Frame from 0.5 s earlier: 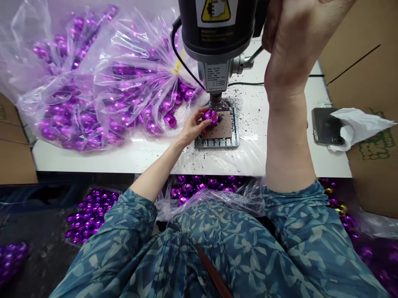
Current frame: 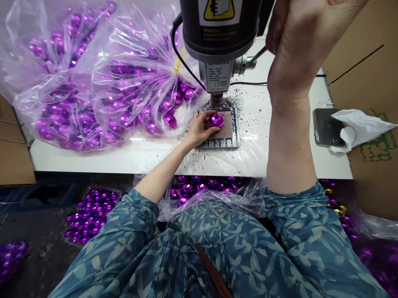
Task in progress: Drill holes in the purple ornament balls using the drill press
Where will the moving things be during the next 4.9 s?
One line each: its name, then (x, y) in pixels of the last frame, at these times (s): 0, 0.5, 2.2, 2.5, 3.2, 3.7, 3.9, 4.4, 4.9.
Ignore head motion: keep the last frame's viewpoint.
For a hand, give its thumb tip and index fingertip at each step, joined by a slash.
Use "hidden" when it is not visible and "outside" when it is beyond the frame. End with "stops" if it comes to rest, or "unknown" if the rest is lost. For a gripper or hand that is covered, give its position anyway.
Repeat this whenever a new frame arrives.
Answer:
drill press feed lever: hidden (254, 68) hidden (257, 57) (257, 57) (256, 55) (257, 55) stops
purple ornament ball: (170, 122) (170, 122) (170, 122) (170, 122) (170, 122) (170, 114) (169, 109) (201, 117) (213, 118)
left hand: (217, 129)/(215, 113) (219, 129)/(213, 114) (222, 203)/(234, 191) (226, 211)/(234, 195) (236, 191)/(243, 190) (178, 117)/(173, 106) (168, 109)/(167, 99) (203, 117)/(196, 108) (215, 123)/(207, 113)

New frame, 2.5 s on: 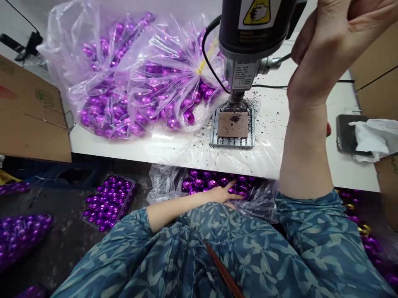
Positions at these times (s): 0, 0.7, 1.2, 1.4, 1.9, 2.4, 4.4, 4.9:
purple ornament ball: (189, 118) (189, 118) (190, 111) (193, 105) (219, 115) (230, 117) (227, 122) hidden
left hand: (234, 211)/(243, 196) (248, 189)/(255, 189) (196, 115)/(193, 105) (191, 105)/(191, 97) (222, 115)/(215, 107) (232, 122)/(224, 113) (233, 133)/(226, 121) (233, 193)/(239, 185)
right hand: outside outside outside outside outside outside/(322, 15) unknown

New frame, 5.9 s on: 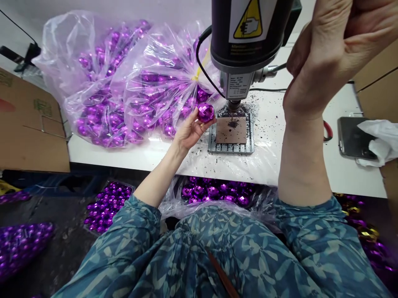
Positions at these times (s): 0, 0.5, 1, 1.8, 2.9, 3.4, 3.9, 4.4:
drill press feed lever: (280, 67) (281, 70) (279, 74) (276, 81) hidden (279, 67) stops
purple ornament ball: (206, 113) (226, 124) (231, 127) (231, 127) hidden hidden hidden hidden
left hand: (197, 106)/(205, 108) (228, 128)/(223, 117) (235, 135)/(230, 119) (235, 135)/(231, 120) (230, 201)/(235, 201) (201, 108)/(204, 104) (198, 104)/(199, 98) (197, 103)/(205, 105)
right hand: outside/(303, 1) outside/(324, 47) unknown

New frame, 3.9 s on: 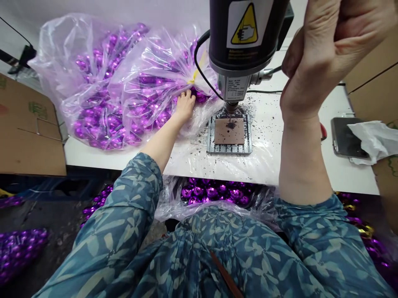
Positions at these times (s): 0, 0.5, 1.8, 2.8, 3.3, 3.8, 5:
purple ornament ball: hidden (203, 113) (229, 127) (230, 127) hidden hidden hidden
left hand: (196, 105)/(197, 99) (195, 104)/(203, 106) (231, 135)/(228, 120) (233, 134)/(228, 120) (227, 209)/(227, 190) (200, 110)/(204, 106) (194, 100)/(197, 94)

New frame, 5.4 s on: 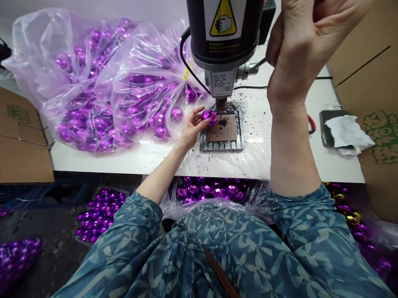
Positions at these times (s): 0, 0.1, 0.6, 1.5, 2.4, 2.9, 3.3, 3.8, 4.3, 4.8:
drill press feed lever: (261, 63) (261, 63) (261, 63) (260, 68) (257, 79) (257, 73) (257, 68) (257, 61) (259, 63) (260, 67)
purple ornament ball: (210, 118) (212, 118) (217, 121) (222, 124) (222, 124) (212, 151) hidden hidden hidden hidden
purple ornament ball: (190, 95) (190, 95) (190, 95) (190, 95) (190, 95) (190, 95) (190, 95) (193, 92) (193, 104) (213, 120)
left hand: (209, 120)/(206, 109) (211, 121)/(208, 109) (219, 128)/(215, 112) (226, 133)/(219, 118) (226, 134)/(218, 119) (217, 160)/(209, 144) (202, 203)/(199, 188) (199, 94)/(195, 94) (191, 102)/(191, 97) (213, 121)/(208, 113)
right hand: outside/(303, 29) outside/(303, 28) outside/(303, 28) outside/(267, 11) (263, 96)/(259, 80) unknown

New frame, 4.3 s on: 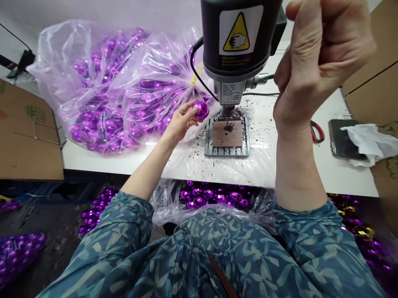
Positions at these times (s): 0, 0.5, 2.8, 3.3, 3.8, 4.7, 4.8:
purple ornament ball: (200, 110) (219, 126) (211, 168) hidden hidden hidden hidden
left hand: (198, 108)/(199, 103) (219, 127)/(215, 119) (215, 175)/(210, 162) (190, 196)/(189, 187) (196, 116)/(201, 113) (192, 109)/(207, 115) (194, 110)/(209, 117)
right hand: outside/(285, 15) (314, 3)/(286, 6) unknown

